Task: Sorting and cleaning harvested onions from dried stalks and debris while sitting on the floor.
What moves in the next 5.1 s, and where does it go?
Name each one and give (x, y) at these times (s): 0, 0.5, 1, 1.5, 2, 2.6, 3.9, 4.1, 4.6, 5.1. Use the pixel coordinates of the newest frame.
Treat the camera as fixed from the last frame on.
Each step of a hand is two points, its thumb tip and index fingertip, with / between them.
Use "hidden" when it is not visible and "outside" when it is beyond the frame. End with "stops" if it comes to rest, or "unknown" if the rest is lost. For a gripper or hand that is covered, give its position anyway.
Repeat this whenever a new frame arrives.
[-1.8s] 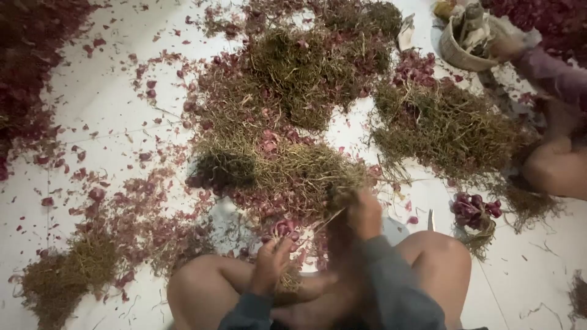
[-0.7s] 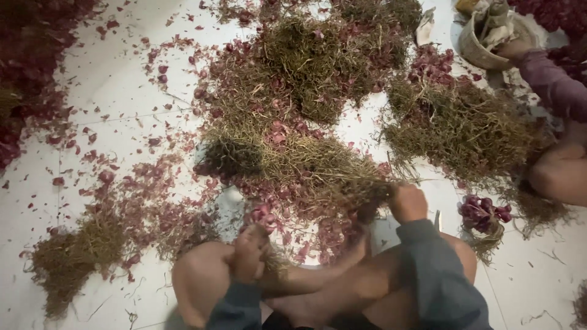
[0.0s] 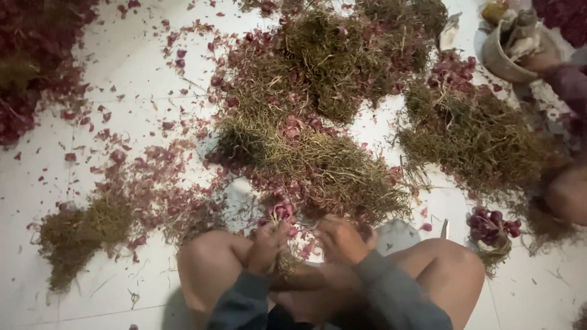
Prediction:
bunch of red onions with dried stalks: (280, 217) (279, 219) (276, 219) (281, 218) (275, 220) (273, 220) (273, 210) (279, 214) (274, 216) (264, 215)
left hand: (284, 226)/(288, 228) (287, 223)/(284, 235) (288, 224)/(283, 235) (282, 217)/(291, 225) (275, 220)/(290, 230) (275, 222)/(284, 208) (276, 214)/(286, 218) (282, 211)/(293, 221) (287, 220)/(287, 224) (277, 220)/(279, 229)
right hand: (318, 232)/(319, 236) (310, 247)/(322, 205) (317, 239)/(313, 245) (295, 211)/(292, 212) (286, 244)/(286, 231) (296, 250)/(293, 231) (323, 203)/(317, 195) (312, 227)/(309, 222) (314, 236)/(311, 227) (351, 215)/(355, 201)

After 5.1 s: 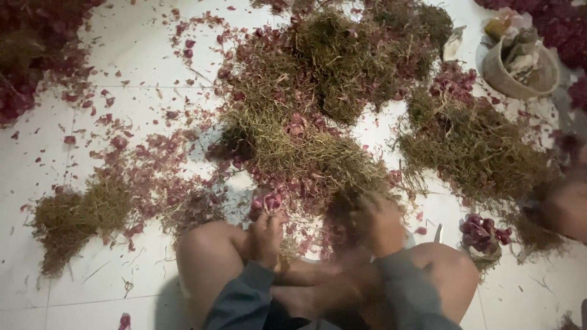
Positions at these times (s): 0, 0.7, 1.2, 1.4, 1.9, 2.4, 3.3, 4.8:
bunch of red onions with dried stalks: (267, 207) (276, 209) (281, 214) (282, 211) (252, 202) (248, 203) (283, 217) (281, 213)
left hand: (280, 214)/(281, 222) (290, 212)/(294, 215) (283, 215)/(299, 216) (281, 214)/(299, 217) (247, 202)/(261, 206) (243, 202)/(258, 208) (296, 213)/(297, 225) (286, 215)/(294, 217)
right hand: (354, 212)/(358, 198) (335, 224)/(331, 220) (292, 220)/(291, 211) (294, 228)/(291, 210) (293, 247)/(303, 224) (295, 186)/(293, 179) (297, 231)/(300, 224) (320, 218)/(316, 217)

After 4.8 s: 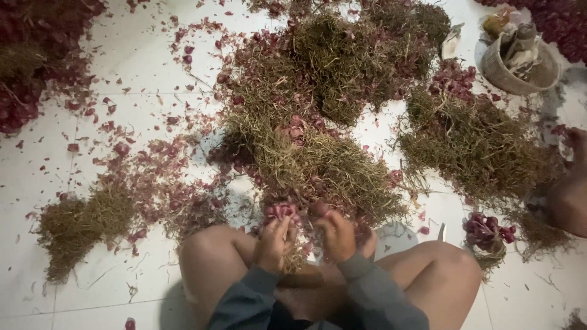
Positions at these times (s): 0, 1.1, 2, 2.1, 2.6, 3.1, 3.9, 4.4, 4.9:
bunch of red onions with dried stalks: (281, 216) (239, 206) (248, 203) (248, 203) (250, 206) (250, 208) (267, 208) (268, 210) (249, 210)
tangled heap of dried onion stalks: (319, 168) (319, 168) (319, 168) (319, 168) (319, 168) (319, 168) (319, 168) (319, 168) (304, 164)
red onion with a long dry stalk: hidden (385, 172) (324, 215) (326, 214) (336, 212) (350, 201) (347, 194) (341, 198) hidden
left hand: (286, 219)/(294, 220) (240, 206)/(249, 209) (251, 203)/(259, 210) (250, 204)/(260, 213) (250, 209)/(259, 214) (253, 210)/(261, 214) (269, 211)/(276, 218) (270, 211)/(276, 216) (252, 211)/(259, 217)
right hand: (319, 220)/(316, 220) (384, 183)/(392, 173) (324, 209)/(325, 224) (327, 211)/(326, 225) (337, 215)/(334, 220) (345, 202)/(346, 202) (356, 197)/(351, 188) (346, 204)/(344, 193) (309, 168)/(314, 153)

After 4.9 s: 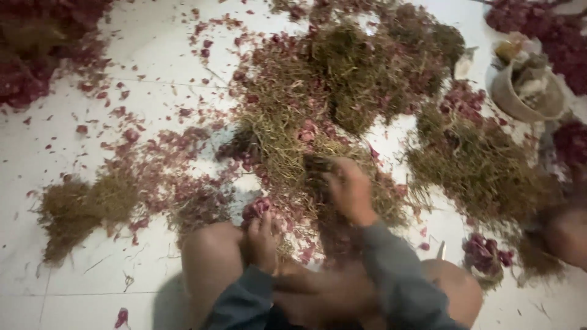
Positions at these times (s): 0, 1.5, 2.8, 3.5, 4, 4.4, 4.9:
bunch of red onions with dried stalks: (259, 213) (263, 214) (275, 212) (291, 218) (301, 225) (304, 228) (294, 224)
tangled heap of dried onion stalks: (316, 171) (333, 181) stops
small red onion with a thin stalk: hidden hidden (437, 249) (346, 246) (316, 238) (317, 235) (321, 239)
left hand: (262, 214)/(268, 220) (264, 214)/(273, 219) (278, 217)/(287, 219) (298, 220)/(301, 226) (318, 224)/(318, 227) (325, 240)/(320, 244) (311, 231)/(308, 243)
right hand: (323, 176)/(329, 161) (294, 223)/(291, 212) (436, 255)/(445, 247) (335, 257)/(329, 242) (316, 246)/(317, 240) (321, 245)/(324, 246) (367, 233)/(365, 221)

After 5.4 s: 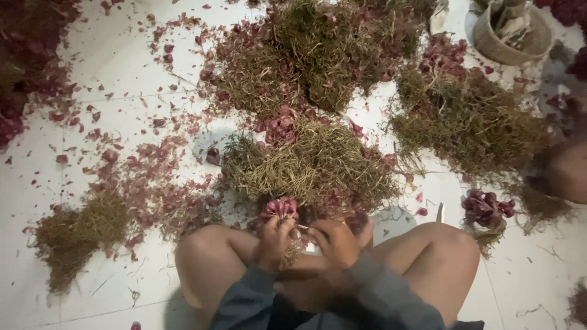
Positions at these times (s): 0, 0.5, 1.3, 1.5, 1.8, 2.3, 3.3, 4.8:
bunch of red onions with dried stalks: (281, 212) (284, 211) (258, 205) (235, 202) (210, 200) (209, 200) (201, 204) (211, 202)
left hand: (296, 219)/(295, 230) (284, 218)/(300, 216) (254, 208)/(262, 202) (230, 206)/(235, 192) (198, 204)/(216, 203) (208, 205)/(220, 205) (199, 210)/(217, 205) (210, 208)/(230, 212)
right hand: (311, 232)/(310, 230) (296, 225)/(294, 212) (293, 251)/(292, 227) (339, 217)/(320, 233) (298, 212)/(300, 189) (282, 185)/(270, 181) (326, 152)/(327, 144) (457, 112)/(447, 105)

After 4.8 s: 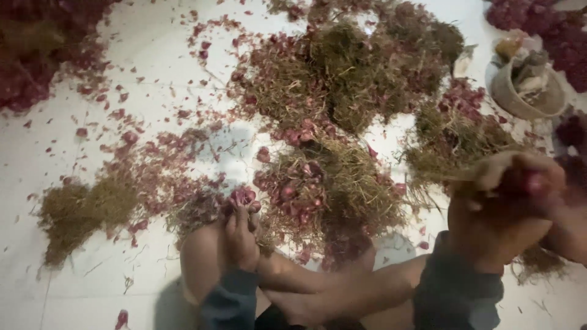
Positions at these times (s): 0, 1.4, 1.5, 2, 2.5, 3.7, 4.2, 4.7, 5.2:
bunch of red onions with dried stalks: (242, 202) (286, 222) (288, 222) (293, 222) (277, 214) (266, 203) (267, 207) (295, 227) (299, 228)
small cluster of red onions: (523, 183) (297, 215) hidden hidden hidden hidden hidden hidden hidden
small red onion with a thin stalk: hidden hidden hidden hidden hidden (325, 198) (395, 174) (312, 233) (323, 232)
left hand: (240, 207)/(258, 215) (294, 229)/(304, 232) (294, 228)/(305, 227) (293, 229)/(306, 229) (270, 217)/(283, 219) (260, 209)/(271, 209) (261, 213)/(276, 219) (298, 230)/(308, 234) (309, 237)/(312, 239)
right hand: (535, 171)/(532, 163) (303, 231)/(302, 222) (300, 232)/(298, 225) (299, 239)/(302, 220) (310, 274)/(301, 249) (323, 203)/(326, 195) (403, 174)/(394, 180) (316, 234)/(313, 232) (348, 217)/(338, 217)

